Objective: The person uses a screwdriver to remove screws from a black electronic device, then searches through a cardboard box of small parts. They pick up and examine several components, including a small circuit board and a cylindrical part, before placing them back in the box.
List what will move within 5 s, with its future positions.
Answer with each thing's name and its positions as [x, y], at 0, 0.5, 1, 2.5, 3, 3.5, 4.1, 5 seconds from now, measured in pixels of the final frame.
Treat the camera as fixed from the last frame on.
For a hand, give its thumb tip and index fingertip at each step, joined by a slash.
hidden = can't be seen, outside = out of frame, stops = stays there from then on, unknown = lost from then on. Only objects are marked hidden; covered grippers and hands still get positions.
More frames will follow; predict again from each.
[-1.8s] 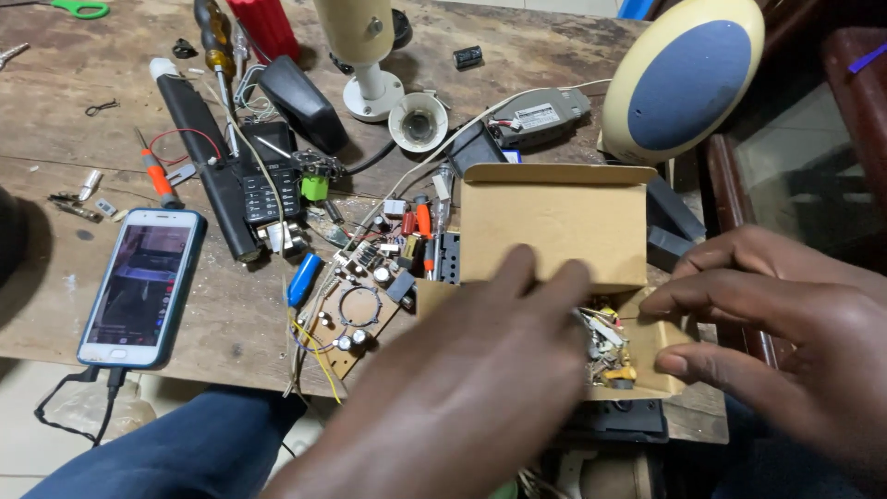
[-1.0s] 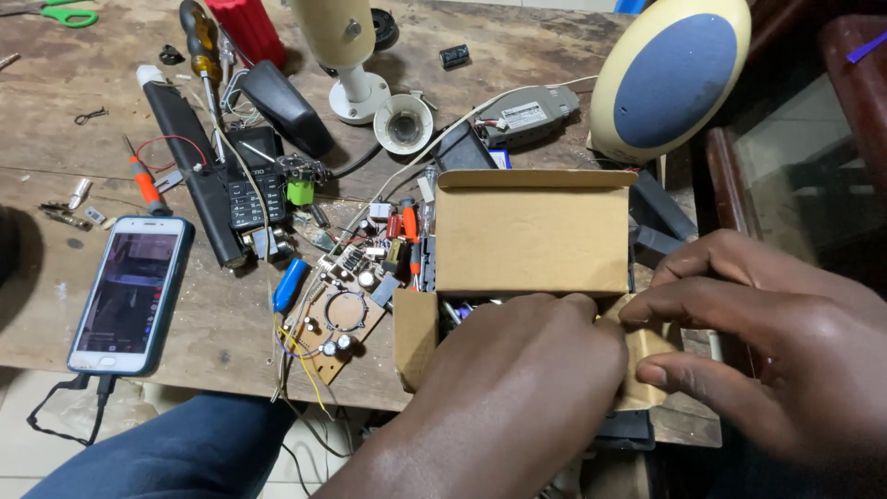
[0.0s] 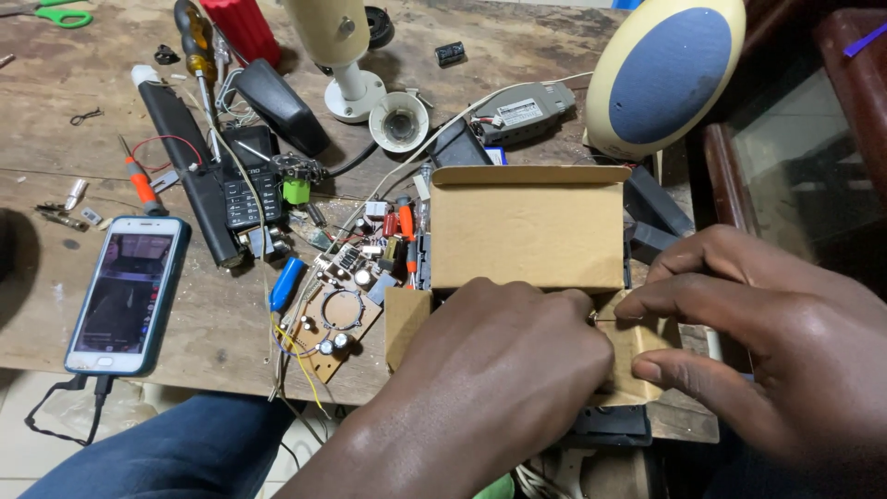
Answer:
cardboard box of small parts: [528, 288] [525, 287] [523, 287] hidden hidden [541, 322] [533, 306] [551, 300]
left hand: [573, 359]/[572, 366] [535, 347]/[543, 351] [569, 355]/[559, 364] [534, 346]/[512, 384] [481, 410]/[467, 432] [518, 389]/[515, 377] [444, 395]/[404, 370] [468, 399]/[422, 349]

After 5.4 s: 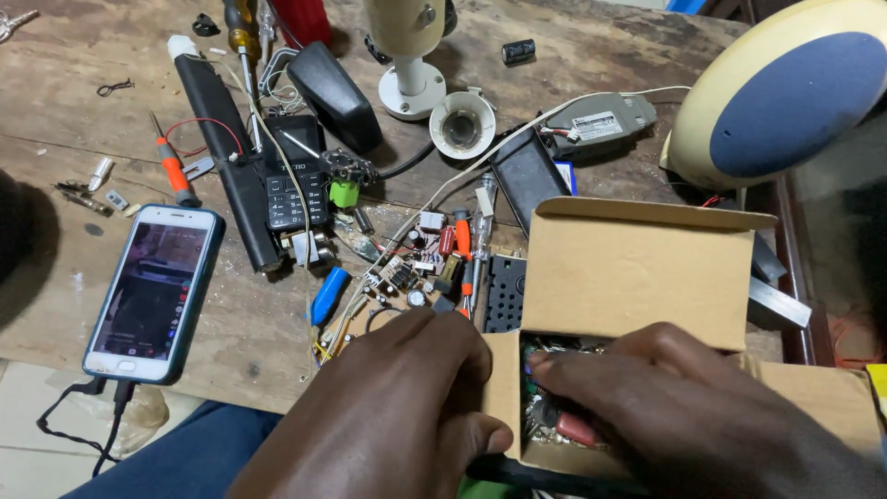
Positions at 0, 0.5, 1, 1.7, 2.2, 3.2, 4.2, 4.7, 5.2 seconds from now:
cardboard box of small parts: [633, 342] [648, 347] [649, 349] [649, 349] [647, 347] [654, 351] [653, 355] stops
left hand: [488, 443]/[469, 386] [461, 426]/[484, 338] [464, 414]/[487, 354] [537, 391]/[522, 335] [541, 396]/[531, 340] [524, 404]/[523, 364] [527, 421]/[513, 380] [526, 419]/[514, 371] [524, 421]/[516, 365]
right hand: [584, 441]/[526, 395] [564, 413]/[511, 362] [569, 420]/[568, 426] [584, 427]/[566, 406] [642, 427]/[658, 453] [569, 440]/[558, 393] [548, 427]/[573, 435] [552, 423]/[578, 436] [549, 427]/[561, 433]

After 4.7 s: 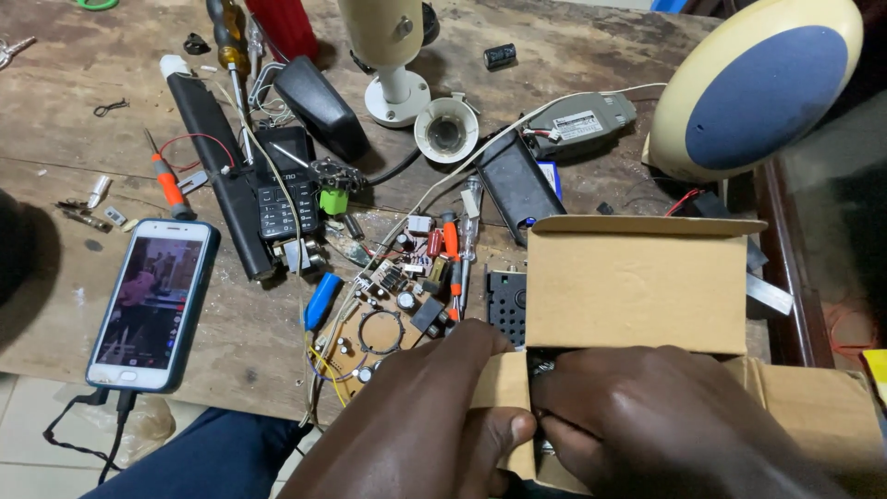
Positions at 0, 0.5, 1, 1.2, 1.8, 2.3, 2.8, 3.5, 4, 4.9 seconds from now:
right hand: [548, 422]/[574, 434] [546, 426]/[558, 431] [542, 425]/[558, 428] [553, 429]/[559, 435] [603, 427]/[587, 418] [612, 414]/[573, 406] [604, 413]/[583, 393] [621, 404]/[604, 381] [595, 426]/[557, 399] [573, 415]/[596, 435]

